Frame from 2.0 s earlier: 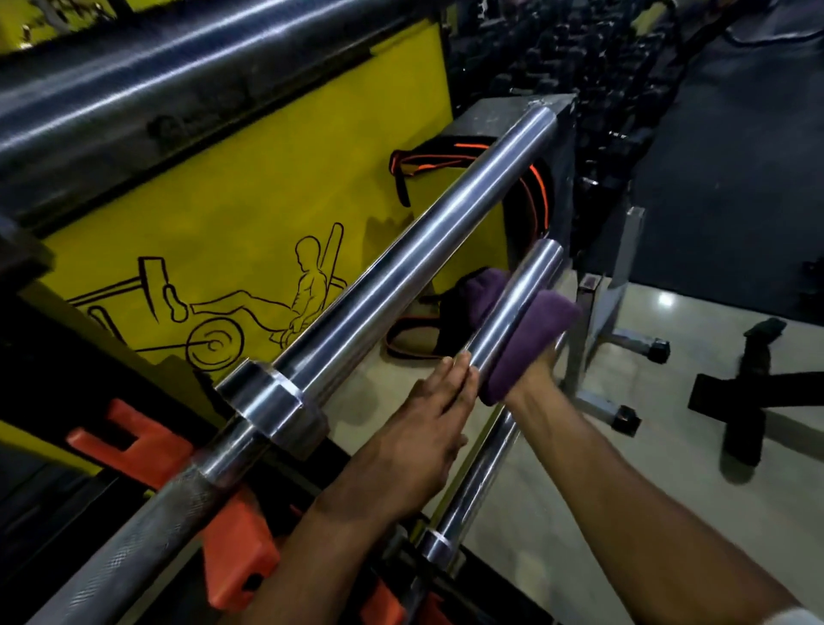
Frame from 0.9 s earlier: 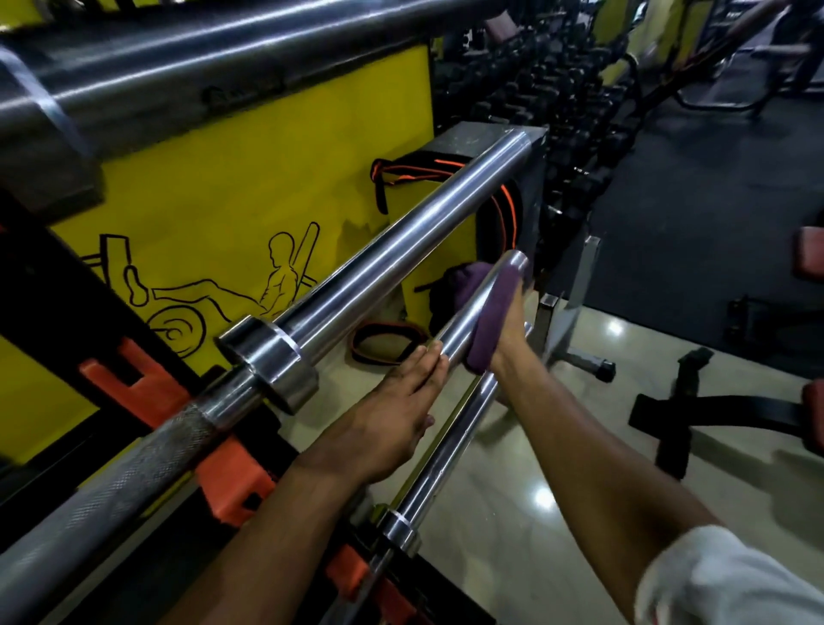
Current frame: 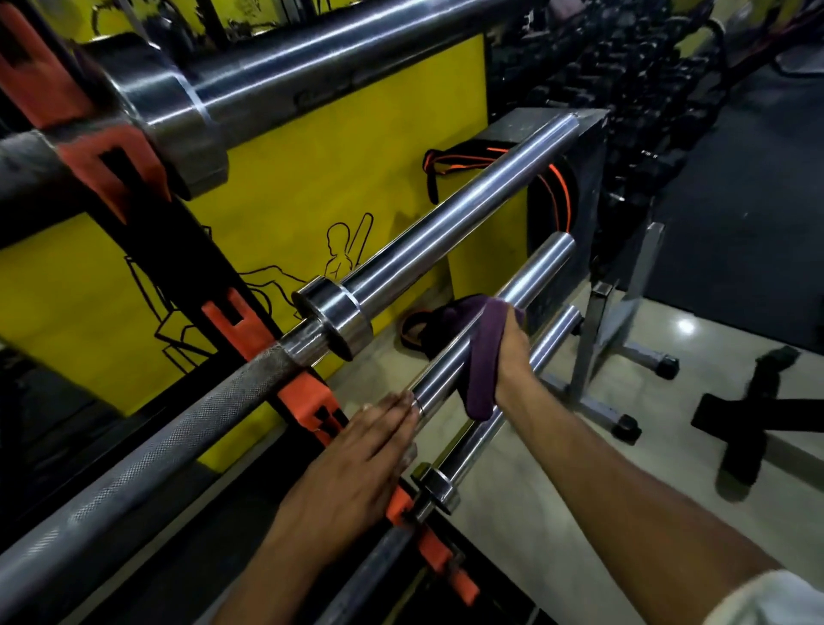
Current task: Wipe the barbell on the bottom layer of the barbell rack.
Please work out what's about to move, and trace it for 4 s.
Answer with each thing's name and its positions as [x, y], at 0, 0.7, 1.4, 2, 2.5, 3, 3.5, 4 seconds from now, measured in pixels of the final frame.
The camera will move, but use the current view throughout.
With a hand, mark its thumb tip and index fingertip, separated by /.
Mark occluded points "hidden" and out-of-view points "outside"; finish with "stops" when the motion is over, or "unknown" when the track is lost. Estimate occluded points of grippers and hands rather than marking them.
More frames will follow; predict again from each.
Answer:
purple cleaning cloth: [476, 348] [489, 338] [433, 419] [459, 454] [423, 472] [435, 459] [404, 438] [372, 416]
left hand: [402, 457]/[412, 406] [364, 505]/[381, 443] [319, 532]/[354, 461] [327, 523]/[359, 461] [328, 522]/[356, 461] [312, 535]/[345, 466] [304, 546]/[330, 484] [307, 542]/[330, 482]
right hand: [497, 312]/[476, 330] [498, 293]/[480, 317] [418, 375]/[398, 389] [443, 411]/[447, 426] [433, 417]/[407, 443] [415, 457]/[427, 468] unknown

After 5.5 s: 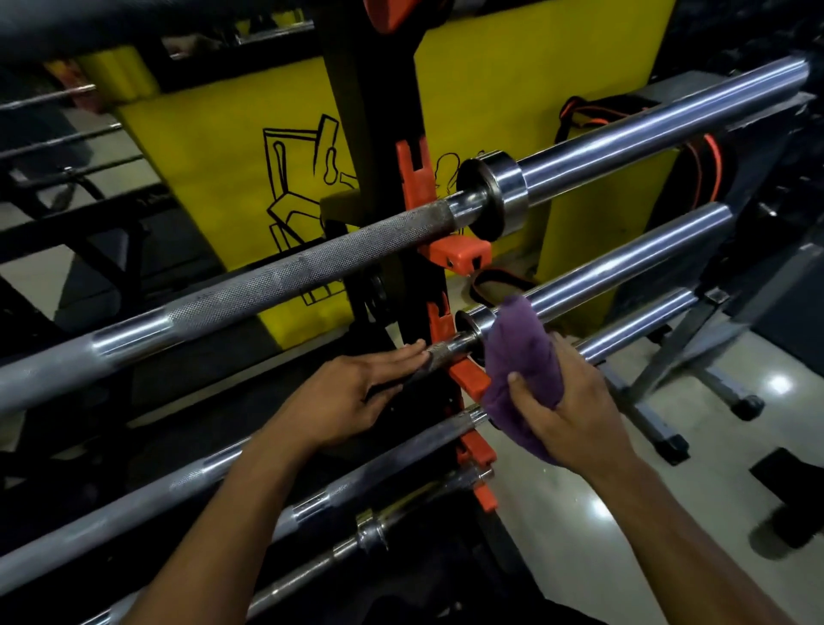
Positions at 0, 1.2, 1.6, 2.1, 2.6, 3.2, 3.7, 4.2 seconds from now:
purple cleaning cloth: [521, 367] [472, 402] [465, 382] [315, 407] [383, 375] [339, 397] [243, 447] [374, 374]
left hand: [394, 387]/[426, 348] [378, 393]/[420, 353] [225, 459]/[257, 411] [169, 516]/[196, 470] [173, 511]/[194, 467] [175, 511]/[196, 471] [177, 508]/[199, 470] [168, 510]/[189, 470]
right hand: [496, 376]/[504, 363] [438, 384]/[464, 382] [454, 360]/[472, 342] [295, 409]/[329, 381] [372, 377]/[395, 355] [338, 402]/[359, 366] [231, 459]/[260, 425] [364, 371]/[386, 356]

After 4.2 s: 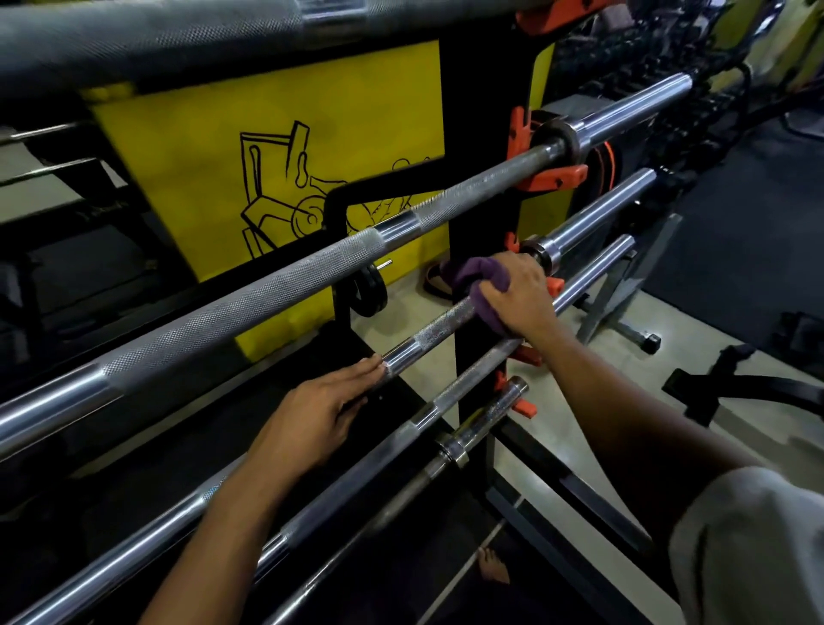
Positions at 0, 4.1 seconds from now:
purple cleaning cloth: [483, 286] [429, 344]
left hand: [363, 402]/[383, 362] [319, 443]/[338, 380]
right hand: [482, 281]/[485, 274] [422, 332]/[431, 298]

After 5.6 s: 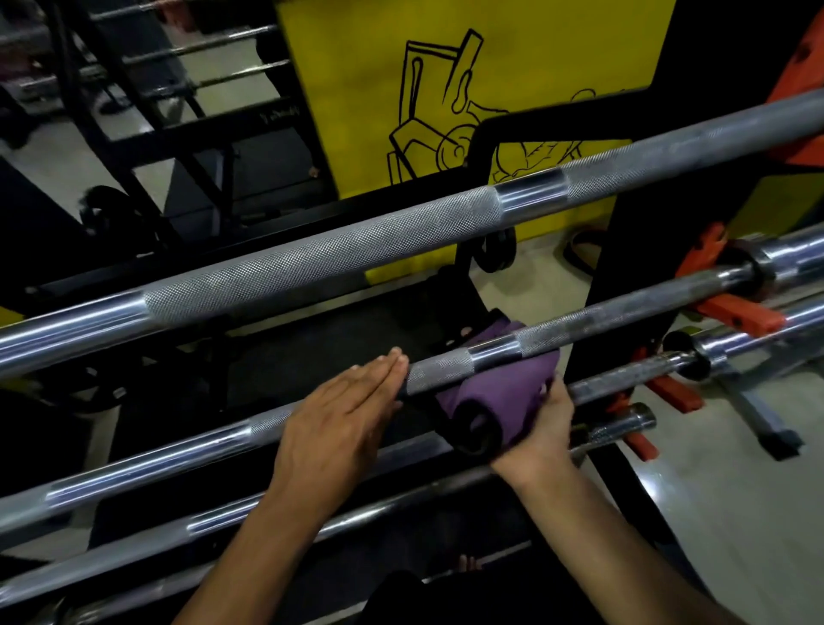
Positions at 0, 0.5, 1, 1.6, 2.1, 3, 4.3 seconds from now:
purple cleaning cloth: [497, 389] [505, 399] [453, 362] [267, 419] [325, 417] [249, 440] [140, 477]
left hand: [392, 399]/[399, 358] [391, 397]/[398, 356] [295, 417]/[290, 370] [140, 437]/[128, 404] [160, 466]/[162, 416] [59, 521]/[95, 464] outside
right hand: [535, 364]/[491, 354] [522, 363]/[500, 367] [442, 380]/[439, 320] [244, 467]/[255, 399] [304, 437]/[321, 376] [234, 446]/[266, 395] [130, 485]/[159, 433]

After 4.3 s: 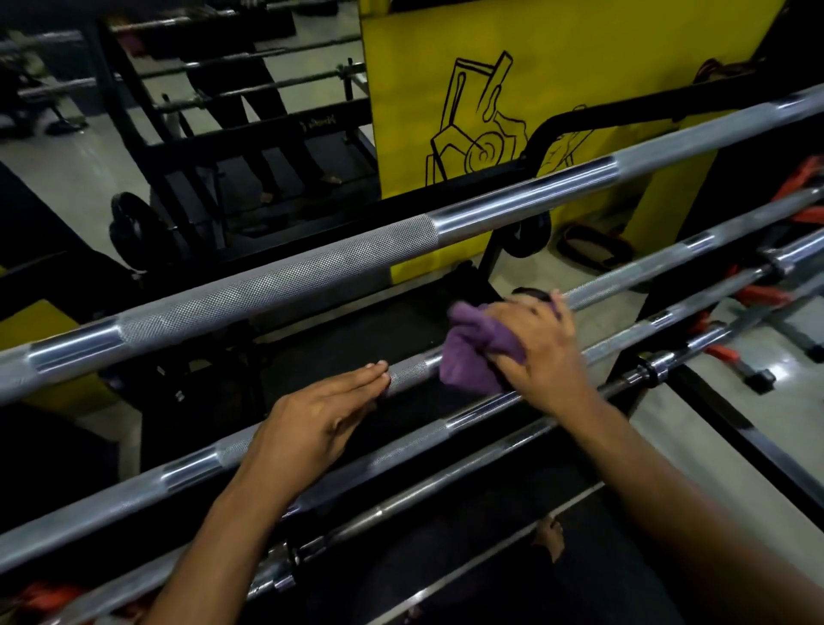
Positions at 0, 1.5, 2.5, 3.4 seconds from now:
purple cleaning cloth: [482, 348] [687, 440] [582, 298] [579, 302]
left hand: [369, 409]/[387, 377] [676, 510]/[717, 459] [463, 362]/[538, 321] [497, 351]/[530, 310]
right hand: [486, 349]/[485, 316] [773, 422]/[700, 397] [616, 277]/[586, 278] [616, 274]/[581, 287]

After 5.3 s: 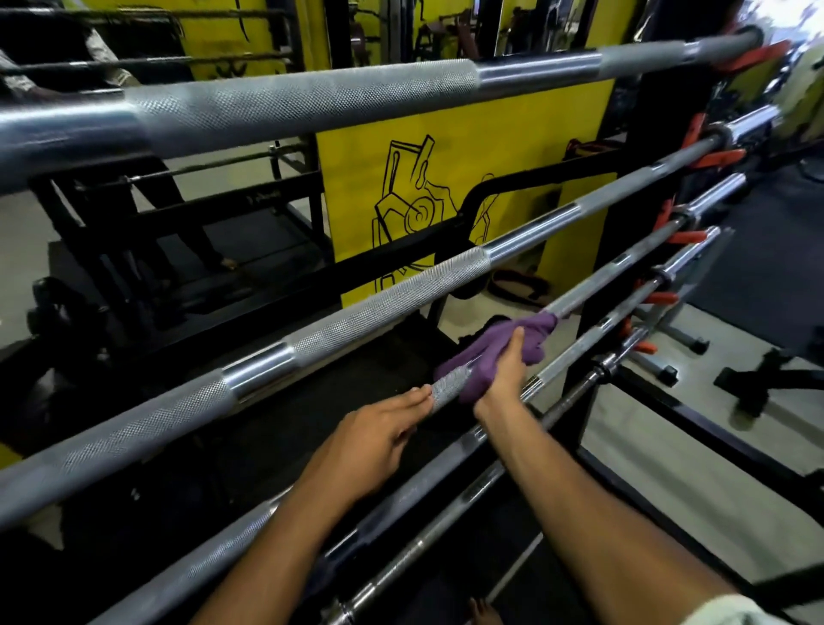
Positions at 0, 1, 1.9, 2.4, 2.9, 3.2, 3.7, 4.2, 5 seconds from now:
purple cleaning cloth: [496, 350] [453, 379] [407, 401] [426, 390] [319, 466] [340, 486] [343, 477] [333, 510] outside
left hand: [407, 431]/[435, 399] [240, 546]/[287, 483] [233, 563]/[267, 506] [250, 559]/[266, 504] [212, 598]/[230, 515] [174, 609]/[200, 543] [169, 610]/[198, 539] [168, 616]/[197, 542] outside
right hand: [509, 332]/[480, 358] [443, 388]/[455, 354] [393, 403]/[414, 389] [415, 388]/[436, 377] [308, 473]/[323, 433] [250, 477]/[299, 457] [256, 462]/[305, 447] [324, 547]/[312, 488] outside

